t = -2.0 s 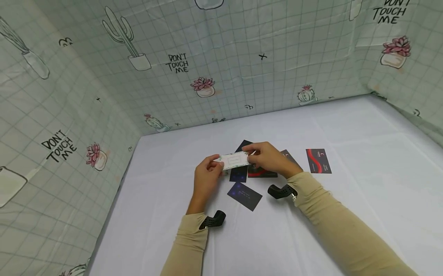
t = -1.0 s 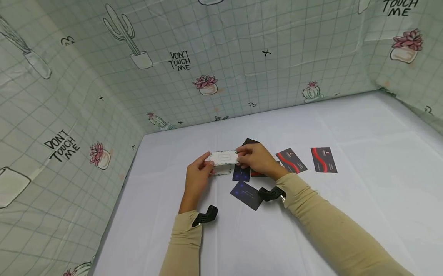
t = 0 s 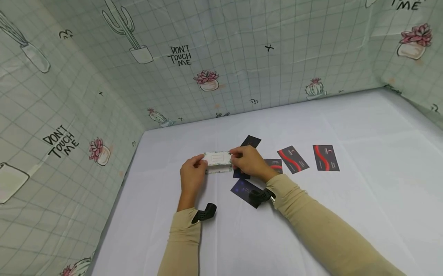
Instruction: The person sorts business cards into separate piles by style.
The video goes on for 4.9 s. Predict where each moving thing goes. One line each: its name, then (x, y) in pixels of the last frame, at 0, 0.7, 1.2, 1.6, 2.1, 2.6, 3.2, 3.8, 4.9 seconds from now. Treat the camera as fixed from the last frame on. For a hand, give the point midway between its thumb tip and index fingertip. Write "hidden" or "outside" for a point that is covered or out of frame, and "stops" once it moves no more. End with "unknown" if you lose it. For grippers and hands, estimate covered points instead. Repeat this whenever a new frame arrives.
left hand: (207, 158) (208, 163) (208, 164) (207, 164) (207, 164) (206, 164) (220, 160) (235, 166) (241, 169)
right hand: (232, 155) (233, 158) (232, 160) (232, 160) (232, 160) (231, 160) (243, 155) (261, 149) (264, 151)

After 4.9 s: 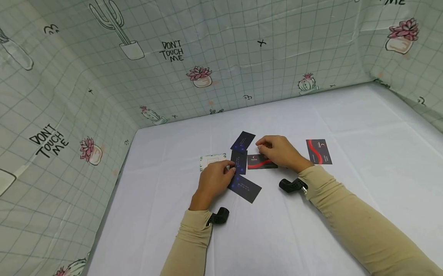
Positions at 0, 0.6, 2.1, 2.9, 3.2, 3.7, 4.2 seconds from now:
dark blue business card: (239, 162) (239, 162) (239, 161) (240, 160) (242, 160) (244, 158) (244, 152)
left hand: (236, 166) (234, 167) (234, 171) (238, 176) (238, 175) (237, 169) (233, 161)
right hand: (259, 146) (249, 148) (249, 154) (251, 154) (250, 153) (249, 149) (251, 145)

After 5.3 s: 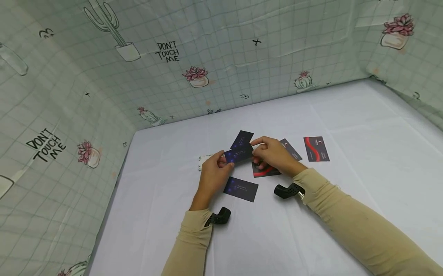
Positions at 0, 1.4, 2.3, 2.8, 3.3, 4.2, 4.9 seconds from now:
black business card with red swoosh: (265, 169) (272, 172) (272, 171) stops
left hand: (230, 156) (234, 162) (231, 161) (230, 161) (231, 162) (232, 153) (236, 146)
right hand: (252, 148) (257, 154) (253, 156) (252, 154) (252, 155) (251, 148) (252, 134)

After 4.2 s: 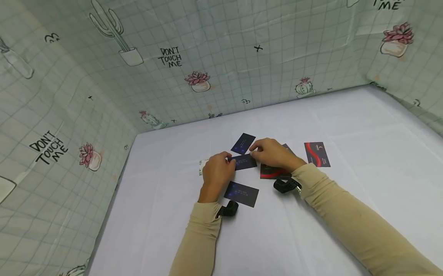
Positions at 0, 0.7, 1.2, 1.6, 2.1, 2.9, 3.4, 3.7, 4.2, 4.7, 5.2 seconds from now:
left hand: (233, 157) (237, 150) (236, 148) (239, 151) (239, 150) (237, 149) (238, 146) (240, 144) (238, 144) (240, 144) (233, 149)
right hand: (252, 152) (253, 138) (256, 134) (252, 137) (252, 135) (254, 132) (255, 131) (256, 130) (255, 128) (261, 130) (259, 139)

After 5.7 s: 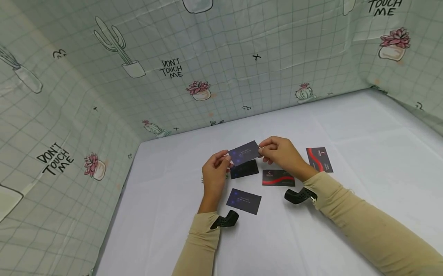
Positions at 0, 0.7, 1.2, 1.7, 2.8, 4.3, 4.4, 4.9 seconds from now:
dark blue business card: (244, 153) (243, 154) (243, 158) (242, 162) (244, 166) stops
left hand: (230, 153) (232, 157) (232, 160) (232, 165) (236, 172) stops
right hand: (260, 149) (257, 151) (258, 155) (257, 159) (258, 163) (257, 164) stops

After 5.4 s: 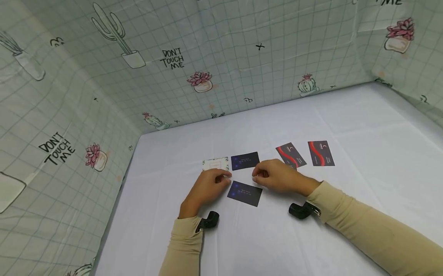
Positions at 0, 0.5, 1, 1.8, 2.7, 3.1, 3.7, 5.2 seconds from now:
dark blue business card: (245, 193) (245, 193) (245, 192) (245, 190) (244, 186) (243, 184) (243, 174) (244, 144)
left hand: (232, 177) (234, 184) (234, 183) (235, 184) (234, 180) (232, 178) (231, 169) (232, 146)
right hand: (255, 178) (257, 191) (258, 192) (257, 191) (256, 186) (254, 182) (255, 168) (256, 136)

